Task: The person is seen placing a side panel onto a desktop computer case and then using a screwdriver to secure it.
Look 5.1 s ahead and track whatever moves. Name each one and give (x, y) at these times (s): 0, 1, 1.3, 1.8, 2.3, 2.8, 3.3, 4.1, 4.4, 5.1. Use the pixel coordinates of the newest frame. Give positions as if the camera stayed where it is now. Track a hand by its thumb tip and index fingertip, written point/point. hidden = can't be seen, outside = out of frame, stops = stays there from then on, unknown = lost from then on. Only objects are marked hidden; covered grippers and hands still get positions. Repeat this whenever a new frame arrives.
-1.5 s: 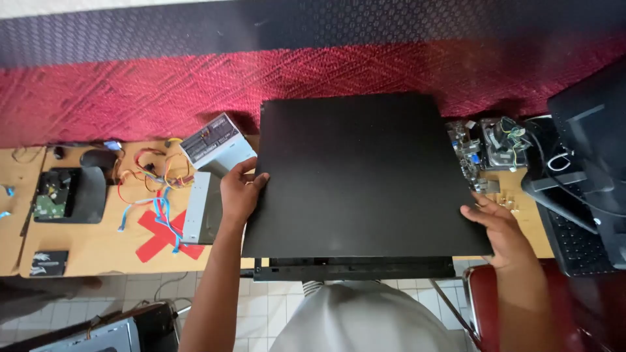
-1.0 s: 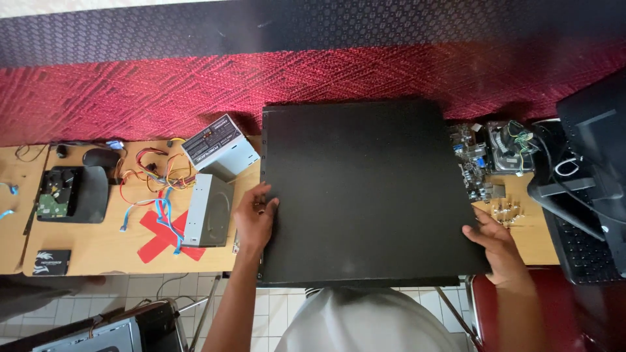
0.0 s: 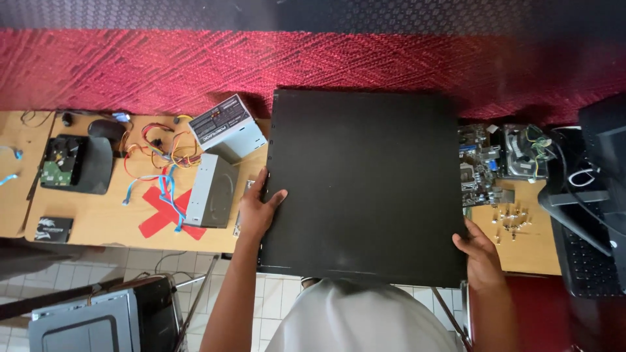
black computer side panel: (364, 183) (361, 173) (358, 175) stops
green-handled screwdriver: hidden hidden hidden hidden hidden (427, 212) (428, 212) (431, 213) (426, 211) (449, 272)
left hand: (285, 190)/(263, 169) (281, 186)/(263, 167) (271, 188)/(260, 168) (274, 186)/(262, 165) (352, 255)/(359, 228) (369, 270)/(364, 232) (271, 256)/(245, 246) (228, 257)/(224, 251) (220, 255)/(219, 245) (225, 253)/(231, 260)
right hand: (455, 237)/(462, 216) (456, 211)/(467, 195) (451, 213)/(460, 196) (443, 196)/(456, 175) (467, 258)/(461, 250) (428, 221)/(428, 211) (450, 229)/(448, 216) (432, 229)/(436, 215) (428, 223)/(431, 208) (446, 275)/(436, 267)

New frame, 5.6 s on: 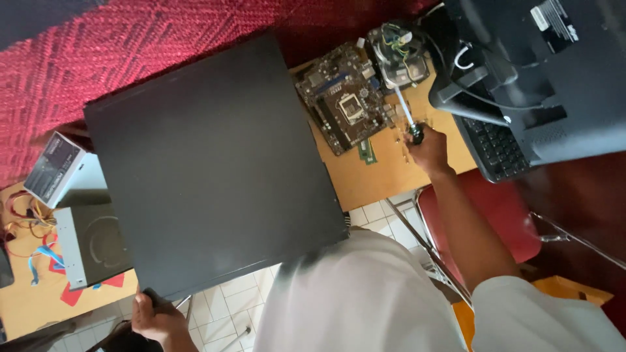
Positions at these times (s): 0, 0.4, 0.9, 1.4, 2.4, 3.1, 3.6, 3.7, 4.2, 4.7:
green-handled screwdriver: (411, 123) (398, 131) (368, 195) (332, 212) (275, 258) (297, 248) (315, 226) (324, 220) (375, 114) (355, 83)
small silver screw: hidden hidden hidden (308, 245) (212, 271) (230, 253) (256, 212) (269, 201) (330, 86) (301, 75)
left hand: (141, 296)/(142, 282) (143, 297)/(142, 283) (316, 257)/(316, 233) (302, 252)/(306, 245) (209, 273)/(208, 270) (226, 248)/(229, 250) (254, 211)/(258, 209) (266, 203)/(272, 195) (292, 74)/(274, 38) (300, 77)/(257, 34)
right hand: (408, 138)/(409, 132) (403, 143)/(408, 137) (338, 230)/(357, 227) (313, 244)/(328, 240) (285, 265)/(279, 243) (307, 259)/(302, 235) (323, 235)/(315, 222) (333, 229)/(323, 218) (385, 130)/(381, 112) (367, 92)/(360, 72)

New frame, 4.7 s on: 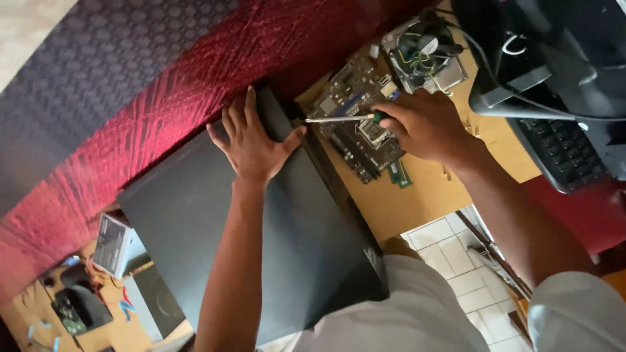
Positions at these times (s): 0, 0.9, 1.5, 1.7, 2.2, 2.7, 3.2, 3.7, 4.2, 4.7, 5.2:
green-handled screwdriver: (370, 116) (359, 110) (358, 105) (357, 94) (361, 85) (361, 81) (365, 80) (358, 82) (361, 74) (369, 68) (368, 67)
small silver screw: (307, 120) (298, 120) (298, 121) (297, 117) (299, 114) (302, 111) (305, 109) (300, 110) (300, 112) (307, 105) (306, 104)
left hand: (306, 130)/(251, 90) (311, 139)/(260, 85) (310, 140)/(261, 86) (311, 139)/(262, 86) (318, 179)/(273, 132) stops
right hand: (385, 125)/(374, 102) (374, 115)/(364, 99) (373, 109)/(361, 91) (369, 108)/(358, 94) (384, 96)/(371, 70) (380, 84)/(361, 64) (394, 90)/(377, 62) (390, 80)/(366, 65) (430, 41)/(420, 8) (438, 23)/(422, 6) (429, 15)/(416, 10)

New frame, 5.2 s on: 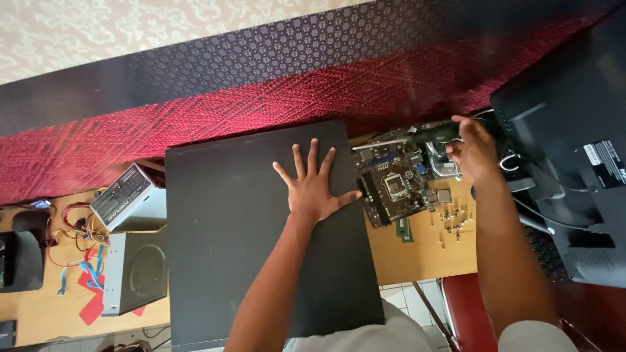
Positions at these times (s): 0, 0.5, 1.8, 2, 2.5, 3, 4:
left hand: (360, 196)/(333, 151) (360, 197)/(334, 150) (358, 199)/(342, 165) (358, 201)/(341, 164) stops
right hand: (466, 121)/(455, 116) (466, 133)/(461, 119) (470, 124)/(465, 114) (470, 130)/(466, 112) (471, 119)/(466, 128) (468, 126)/(459, 113) (466, 119)/(463, 126)

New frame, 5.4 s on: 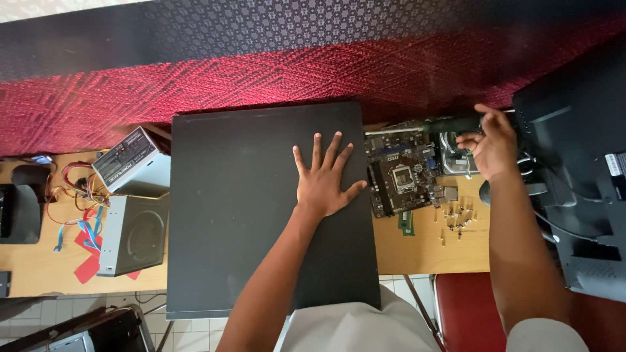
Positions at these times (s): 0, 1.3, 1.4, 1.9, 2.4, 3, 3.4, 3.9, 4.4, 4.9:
left hand: (365, 183)/(350, 145) (369, 160)/(359, 122) stops
right hand: (488, 115)/(477, 107) (489, 117)/(468, 114) (486, 124)/(470, 111) (486, 114)/(473, 112) (494, 116)/(481, 104) (491, 120)/(487, 110) (502, 117)/(478, 119) (494, 120)/(483, 112) (498, 130)/(477, 118) (503, 117)/(474, 121)

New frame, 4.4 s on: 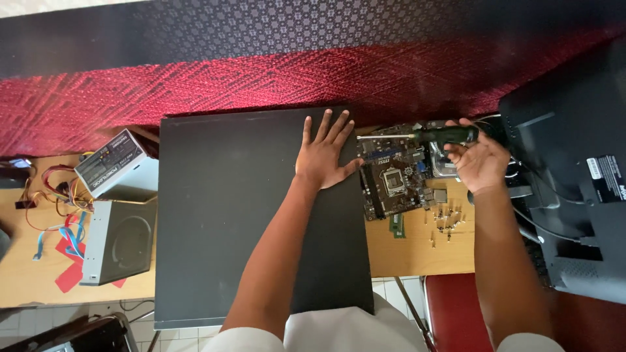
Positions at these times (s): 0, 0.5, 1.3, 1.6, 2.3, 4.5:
green-handled screwdriver: (417, 136) (415, 135) (412, 136) (412, 135) (413, 132) (391, 230)
right hand: (483, 133)/(463, 120) (488, 120)/(461, 124) (476, 124)/(464, 129) (479, 120)/(463, 122) (471, 114)/(467, 129) (365, 245)/(388, 229)

